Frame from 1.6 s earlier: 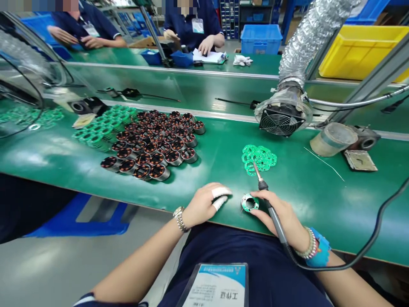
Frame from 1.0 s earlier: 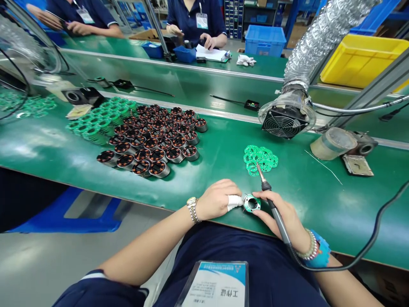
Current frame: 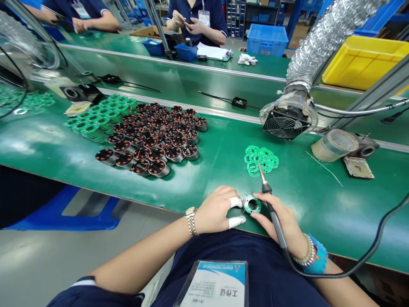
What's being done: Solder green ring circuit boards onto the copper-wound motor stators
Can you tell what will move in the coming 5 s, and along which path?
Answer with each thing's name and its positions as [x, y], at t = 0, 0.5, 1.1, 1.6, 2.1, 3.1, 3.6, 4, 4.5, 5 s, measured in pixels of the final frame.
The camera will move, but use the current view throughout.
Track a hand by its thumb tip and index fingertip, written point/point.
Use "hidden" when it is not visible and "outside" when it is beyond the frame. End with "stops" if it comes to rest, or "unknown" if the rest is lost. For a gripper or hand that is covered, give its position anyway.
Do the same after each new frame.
soldering iron: [273, 213] [274, 213] [270, 209] [267, 212] [299, 225] [278, 212] [275, 216] [274, 219] [268, 213] [276, 216]
left hand: [245, 219]/[243, 208] [243, 197]/[243, 197] [251, 206]/[248, 204] [248, 205]/[243, 205] [247, 203]/[243, 203] [248, 202]/[244, 201] [244, 213]/[246, 215] [250, 205]/[247, 203] stops
right hand: [256, 213]/[256, 197] [256, 213]/[255, 198] [258, 203]/[253, 197] [256, 204]/[250, 196] [280, 218]/[273, 212] [262, 214]/[256, 201] [257, 215]/[257, 198] [257, 216]/[258, 200] [256, 204]/[251, 197] [261, 206]/[256, 200]

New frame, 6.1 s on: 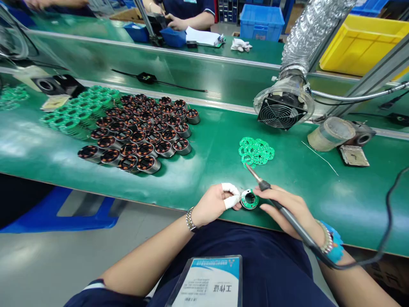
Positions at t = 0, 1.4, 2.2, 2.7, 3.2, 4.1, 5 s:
soldering iron: [285, 212] [269, 213] [274, 215] [307, 237] [306, 239] [276, 211] [266, 207]
left hand: [246, 199]/[240, 199] [247, 207]/[245, 208] [244, 204]/[240, 206] [244, 206]/[242, 209] [244, 205]/[243, 210] [245, 206]/[243, 208] [236, 202]/[236, 200]
right hand: [265, 208]/[258, 197] [253, 208]/[252, 192] [257, 204]/[251, 199] [282, 225]/[274, 219] [283, 229]/[272, 223] [257, 210]/[256, 193] [246, 206]/[247, 192]

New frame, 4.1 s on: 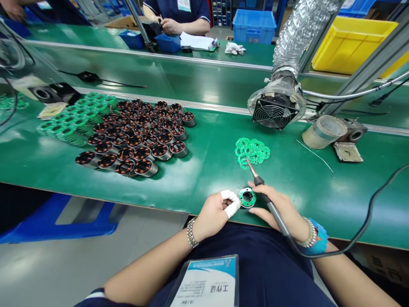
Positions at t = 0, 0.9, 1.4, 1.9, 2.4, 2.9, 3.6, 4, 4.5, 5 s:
soldering iron: [272, 208] [262, 205] [263, 204] [261, 204] [260, 205] [267, 202] [263, 202] [263, 202] [263, 201] [270, 198]
left hand: [241, 205]/[240, 208] [233, 202]/[233, 200] [234, 198]/[234, 209] [234, 199]/[231, 206] [243, 199]/[235, 204] [234, 194]/[235, 195] [228, 195]/[232, 194] [236, 192]/[233, 196] [242, 192]/[234, 190] [239, 189]/[237, 192]
right hand: [254, 209]/[252, 192] [242, 205]/[243, 191] [243, 204]/[244, 191] [243, 205]/[243, 191] [243, 205]/[243, 193] [246, 207]/[248, 184] [245, 202]/[245, 188] [246, 202]/[246, 188] [245, 201]/[246, 189] [252, 200]/[252, 181]

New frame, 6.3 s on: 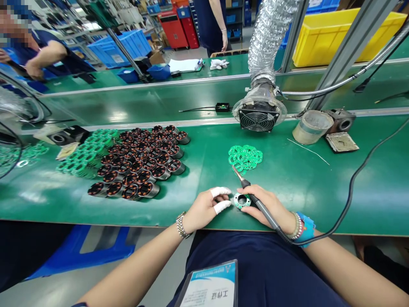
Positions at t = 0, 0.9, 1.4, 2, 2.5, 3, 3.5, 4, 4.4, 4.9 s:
soldering iron: [261, 206] [261, 205] [266, 203] [329, 152] [281, 176] [252, 179] [260, 182] [267, 206] [260, 212] [254, 201]
motor stator with green ring board: [242, 201] [242, 201] [243, 201] [218, 118] [213, 110] stops
copper-wound motor stator: [175, 166] [175, 166] [175, 166] [175, 166] [175, 166] [174, 167] [210, 190] [218, 200] [220, 198] [220, 203]
green ring circuit board: hidden hidden hidden hidden hidden [240, 167] [246, 171] [249, 198] [253, 206] [252, 204]
left hand: [233, 203]/[234, 198] [234, 199]/[231, 204] [240, 198]/[238, 190] [228, 118]/[220, 115] [217, 119]/[211, 109] [179, 173]/[175, 161] [220, 199]/[213, 191] [214, 207]/[219, 192] [221, 207]/[222, 189] [227, 213]/[222, 195]
right hand: [244, 208]/[240, 193] [243, 208]/[240, 193] [249, 206]/[249, 189] [313, 142]/[312, 139] [274, 173]/[268, 172] [246, 172]/[239, 173] [251, 176]/[247, 176] [257, 202]/[249, 202] [247, 211]/[243, 204] [241, 201]/[238, 190]

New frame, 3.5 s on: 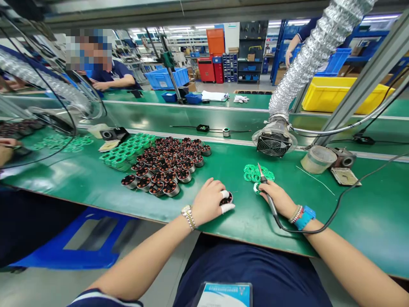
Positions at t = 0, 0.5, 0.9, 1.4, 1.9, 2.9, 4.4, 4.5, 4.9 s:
soldering iron: [270, 200] [276, 221] [270, 225] [265, 213] [287, 226] [295, 227] [284, 205] [282, 205] [273, 207]
copper-wound motor stator: [226, 199] [233, 208] [233, 207] [233, 211] [238, 212] [241, 211] [247, 212] stops
green ring circuit board: [258, 188] [259, 212] [263, 219] [262, 217] [260, 216] [260, 214] [266, 208] [264, 207] [256, 202]
left hand: [233, 208]/[227, 200] [229, 213]/[235, 201] [233, 216]/[235, 200] [238, 222]/[236, 205] [239, 221]/[244, 207] [240, 219]/[247, 205] [255, 228]/[250, 206] stops
right hand: [262, 193]/[258, 192] [266, 216]/[260, 215] [258, 222]/[255, 215] [253, 212]/[252, 201] [272, 217]/[267, 215] [280, 224]/[274, 221] [269, 210]/[271, 196] unknown

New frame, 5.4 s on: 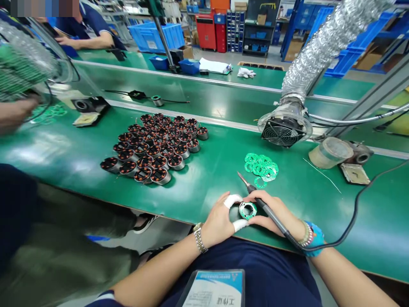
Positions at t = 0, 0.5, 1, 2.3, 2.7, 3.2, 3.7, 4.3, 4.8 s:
soldering iron: [267, 210] [281, 216] [273, 220] hidden [262, 218] [292, 229] [295, 232] [281, 223] [272, 221]
left hand: [249, 224]/[245, 202] [247, 222]/[247, 209] [249, 230]/[249, 208] [252, 219]/[246, 211] [248, 211]/[244, 208] [245, 210]/[240, 210] [247, 209]/[240, 210] [246, 210]/[240, 208] [245, 224]/[246, 224]
right hand: [247, 221]/[246, 200] [260, 213]/[259, 201] [254, 220]/[254, 203] unknown

